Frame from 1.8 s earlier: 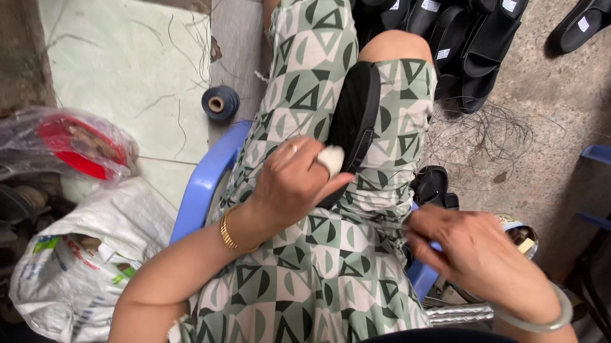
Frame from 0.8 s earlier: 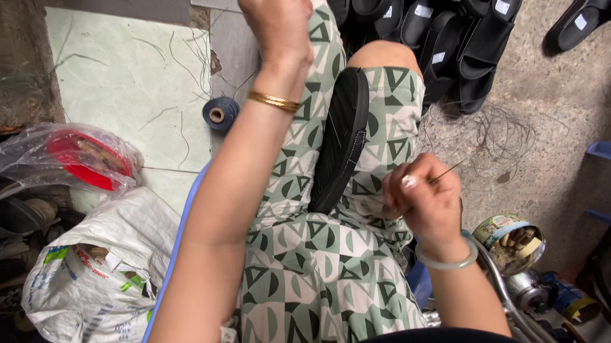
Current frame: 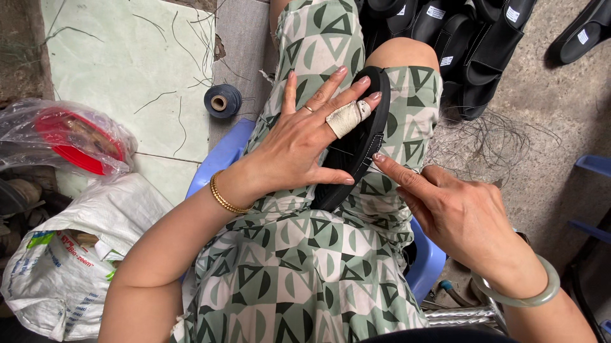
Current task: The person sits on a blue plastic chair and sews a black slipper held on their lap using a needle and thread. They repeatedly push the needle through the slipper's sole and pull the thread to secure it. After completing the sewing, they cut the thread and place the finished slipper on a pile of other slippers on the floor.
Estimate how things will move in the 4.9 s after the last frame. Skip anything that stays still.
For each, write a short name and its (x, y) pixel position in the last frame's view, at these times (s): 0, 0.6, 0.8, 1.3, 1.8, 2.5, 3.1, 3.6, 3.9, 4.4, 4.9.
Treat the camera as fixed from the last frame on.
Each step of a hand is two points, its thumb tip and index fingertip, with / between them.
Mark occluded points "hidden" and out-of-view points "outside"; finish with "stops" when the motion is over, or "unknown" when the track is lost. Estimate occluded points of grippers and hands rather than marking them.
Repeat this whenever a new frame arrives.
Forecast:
wooden-handled sewing awl: (396, 177) (402, 168) (387, 158) (389, 165) (443, 182) (397, 183) (481, 190) (406, 173) (420, 170) (387, 159) (380, 156)
dark sewing thread: (344, 152) (344, 152) (344, 152) (371, 151) (404, 165) (345, 167) (343, 90) (345, 148) (345, 148) (351, 144) (357, 139)
left hand: (351, 185)/(375, 100) (356, 183)/(383, 102) (358, 177)/(383, 99) (352, 195)/(357, 193) (371, 172)/(358, 136) (327, 209)/(340, 203) outside (350, 180)/(365, 84) (358, 186)/(382, 90) (368, 181)/(384, 87) (348, 148)/(337, 145)
right hand: (404, 192)/(383, 156) (404, 178)/(382, 154) (385, 168)/(383, 153) (389, 175)/(388, 140) (448, 195)/(434, 145) (374, 186)/(379, 189) (480, 174)/(472, 186) (405, 187)/(385, 148) (411, 192)/(387, 148) (385, 166)/(393, 149) (385, 167)/(381, 135)

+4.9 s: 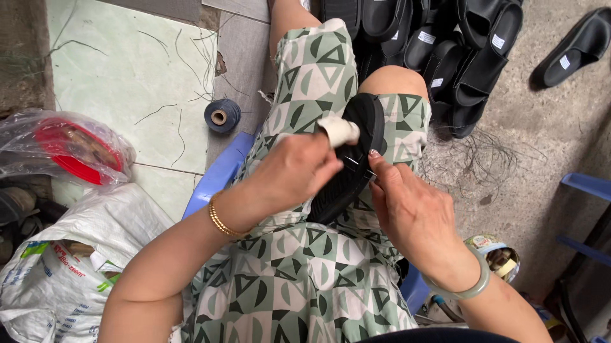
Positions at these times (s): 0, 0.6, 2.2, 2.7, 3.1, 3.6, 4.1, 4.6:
black slipper: (351, 160) (357, 151) (347, 151) (343, 161) (355, 155) (360, 153) stops
wooden-handled sewing awl: (372, 176) (412, 240) (419, 228) (381, 208) (401, 212) (383, 183) (388, 185) (398, 185)
dark sewing thread: (351, 161) (382, 200) (325, 144) (328, 181) (328, 181) hidden hidden hidden
left hand: (343, 168)/(333, 165) (357, 203)/(342, 181) outside/(259, 4) (331, 214)/(356, 127) (344, 204)/(375, 121) (356, 198)/(387, 117) stops
right hand: (377, 187)/(374, 157) (413, 253)/(429, 256) (411, 216)/(405, 229) (380, 224)/(364, 188) (386, 224)/(374, 184) (382, 186)/(385, 156) (386, 191)/(384, 164) (400, 192)/(386, 159)

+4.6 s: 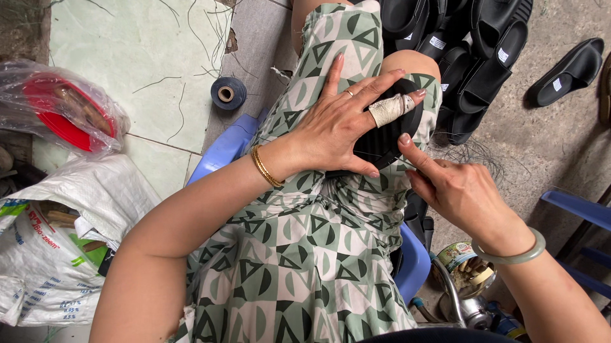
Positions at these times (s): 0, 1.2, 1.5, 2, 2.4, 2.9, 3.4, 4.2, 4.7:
black slipper: (386, 131) (388, 132) (384, 129) (372, 130) (372, 130) (372, 130) (376, 132) (384, 129) (387, 130)
wooden-handled sewing awl: (412, 168) (403, 171) (400, 178) (395, 190) (426, 198) (481, 187) (408, 183) (401, 158) (400, 166)
dark sewing thread: hidden (370, 157) (399, 197) (352, 169) (371, 120) (328, 122) (358, 144) (374, 153) (385, 160)
left hand: (373, 179)/(417, 96) (362, 164)/(372, 123) (373, 182)/(351, 165) (329, 188)/(305, 190) outside (239, 13)/(226, 10) (362, 182)/(402, 88) (374, 180)/(419, 93) (368, 221)/(360, 213)
right hand: (412, 175)/(404, 141) (407, 187)/(404, 153) (423, 246)/(439, 254) (371, 193)/(377, 189) (470, 183)/(453, 194) (468, 185)/(472, 165) (405, 199)/(395, 158) (402, 158)/(409, 134) (404, 174)/(405, 149)

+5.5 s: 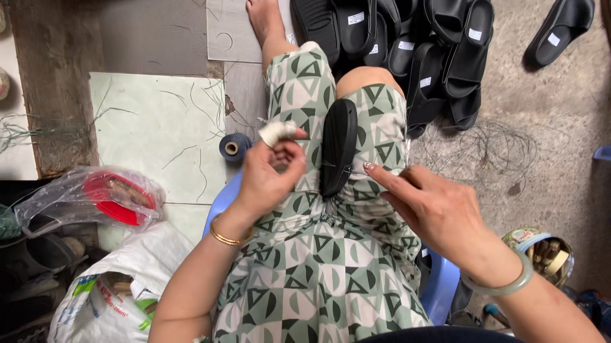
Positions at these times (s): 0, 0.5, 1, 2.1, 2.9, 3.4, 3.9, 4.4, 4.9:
wooden-handled sewing awl: (396, 180) (390, 185) (377, 166) (394, 185) (364, 181) (390, 197) (384, 192) (379, 189) (378, 179)
dark sewing thread: (327, 163) (330, 163) hidden (335, 164) (326, 168) (319, 143) (326, 157) (326, 160) (328, 165)
left hand: (304, 158)/(300, 134) (342, 190)/(342, 116) (352, 188)/(350, 115) (346, 186)/(330, 137) (312, 171)/(303, 173) (292, 45)/(291, 68) (260, 104)/(229, 79) (344, 194)/(343, 111) (351, 190)/(352, 112)
right hand: (391, 191)/(375, 166) (393, 198)/(363, 166) (384, 173)/(366, 149) (390, 197)/(367, 158) (354, 182)/(359, 178) (390, 173)/(396, 183) (404, 190)/(398, 165) (379, 207)/(359, 175) (376, 192)/(365, 152)

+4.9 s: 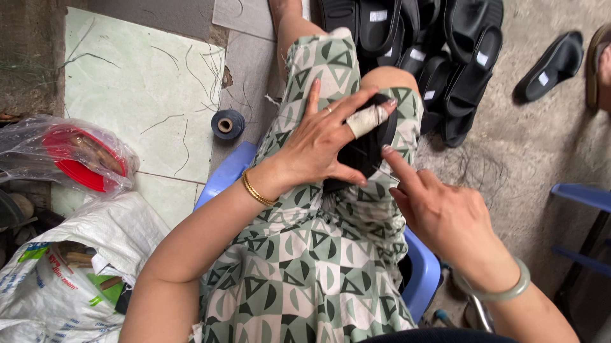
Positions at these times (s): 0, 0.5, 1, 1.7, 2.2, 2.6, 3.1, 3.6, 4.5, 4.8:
black slipper: (364, 145) (363, 143) (367, 141) (372, 137) (362, 148) (362, 148) (362, 148) (362, 148) (317, 136) (306, 152)
wooden-handled sewing awl: (399, 181) (382, 170) (382, 177) (467, 211) (395, 212) (398, 201) (374, 214) (357, 214) hidden hidden
dark sewing thread: (354, 159) (360, 166) (367, 174) (411, 185) (341, 183) (375, 176) (351, 192) (332, 208) hidden hidden
left hand: (365, 187)/(390, 107) (369, 187)/(389, 108) (343, 222)/(347, 214) (366, 177)/(359, 147) (311, 225)/(292, 232) (341, 193)/(353, 163) (350, 210)/(349, 188) (321, 259)/(309, 267) (330, 161)/(300, 157) (233, 142)/(231, 128)
right hand: (393, 193)/(390, 151) (378, 170)/(384, 146) (383, 183)/(382, 157) (476, 226)/(462, 184) (377, 223)/(379, 201) (389, 184)/(385, 174) (350, 212)/(351, 214) (343, 202)/(352, 219) (396, 168)/(391, 167) (377, 170)/(385, 168)

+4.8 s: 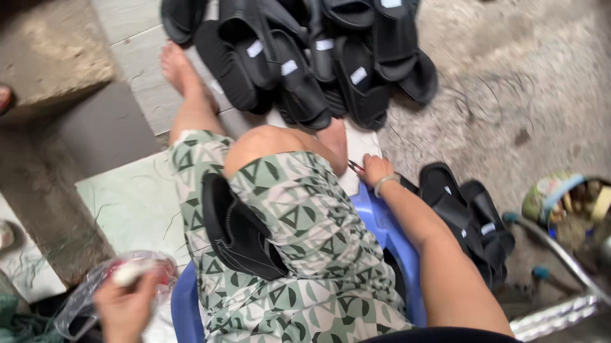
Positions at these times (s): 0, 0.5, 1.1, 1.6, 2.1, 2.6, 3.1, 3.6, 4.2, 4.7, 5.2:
black slipper: (239, 229) (240, 222) (245, 240) (243, 240) (241, 241) (256, 219) (279, 222) (287, 227) (287, 222) (286, 220) (333, 236)
wooden-handled sewing awl: hidden (387, 181) (257, 254) (252, 253) (247, 254) (234, 232) (286, 230) (338, 228) (339, 229) (339, 230) (396, 208)
red thread snips: (357, 169) (374, 160) (215, 255) (211, 258) (207, 263) (205, 231) (257, 216) (315, 222) (321, 255) (319, 210) (378, 210)
dark sewing thread: hidden hidden (178, 265) (177, 274) (172, 274) (205, 251) (264, 246) (278, 249) (298, 253) hidden hidden
left hand: (157, 270)/(149, 261) (218, 256)/(208, 255) (177, 264)/(175, 258) (173, 264)/(170, 255) (165, 262)/(163, 261) (198, 258)/(185, 241) (258, 248)/(263, 243) (266, 270)/(280, 269) (292, 256)/(301, 250) (224, 247)/(225, 253) (153, 229)/(152, 229)
right hand: (359, 171)/(368, 163) (380, 144)/(379, 135) (233, 247)/(229, 238) (227, 247)/(231, 242) (222, 251)/(224, 243) (202, 241)/(197, 198) (255, 253)/(250, 211) (304, 232)/(304, 183) (330, 246)/(337, 243) (301, 217)/(306, 199) (375, 220)/(363, 203)

